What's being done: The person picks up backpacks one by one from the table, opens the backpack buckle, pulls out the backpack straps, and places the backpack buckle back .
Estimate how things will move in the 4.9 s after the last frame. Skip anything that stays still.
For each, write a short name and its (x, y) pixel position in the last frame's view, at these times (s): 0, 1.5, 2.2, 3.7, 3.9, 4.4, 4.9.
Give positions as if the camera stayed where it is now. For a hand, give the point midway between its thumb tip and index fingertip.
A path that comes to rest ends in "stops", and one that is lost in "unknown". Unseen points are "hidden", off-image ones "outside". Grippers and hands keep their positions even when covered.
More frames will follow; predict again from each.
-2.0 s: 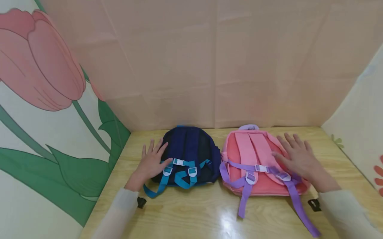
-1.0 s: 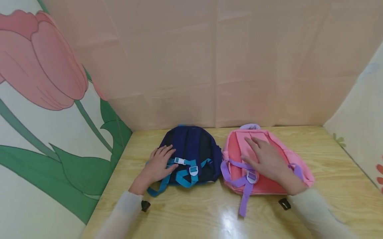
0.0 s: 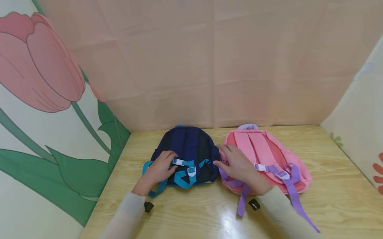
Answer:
right hand: (222, 154) (192, 157) (187, 161) (188, 162) stops

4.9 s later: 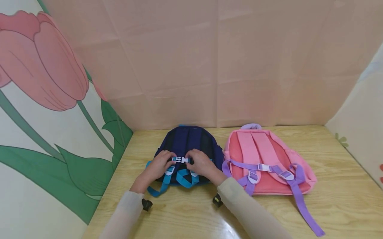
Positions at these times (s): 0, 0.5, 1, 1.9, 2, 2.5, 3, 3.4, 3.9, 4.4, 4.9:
right hand: (193, 162) (193, 162) (192, 162) (187, 160) stops

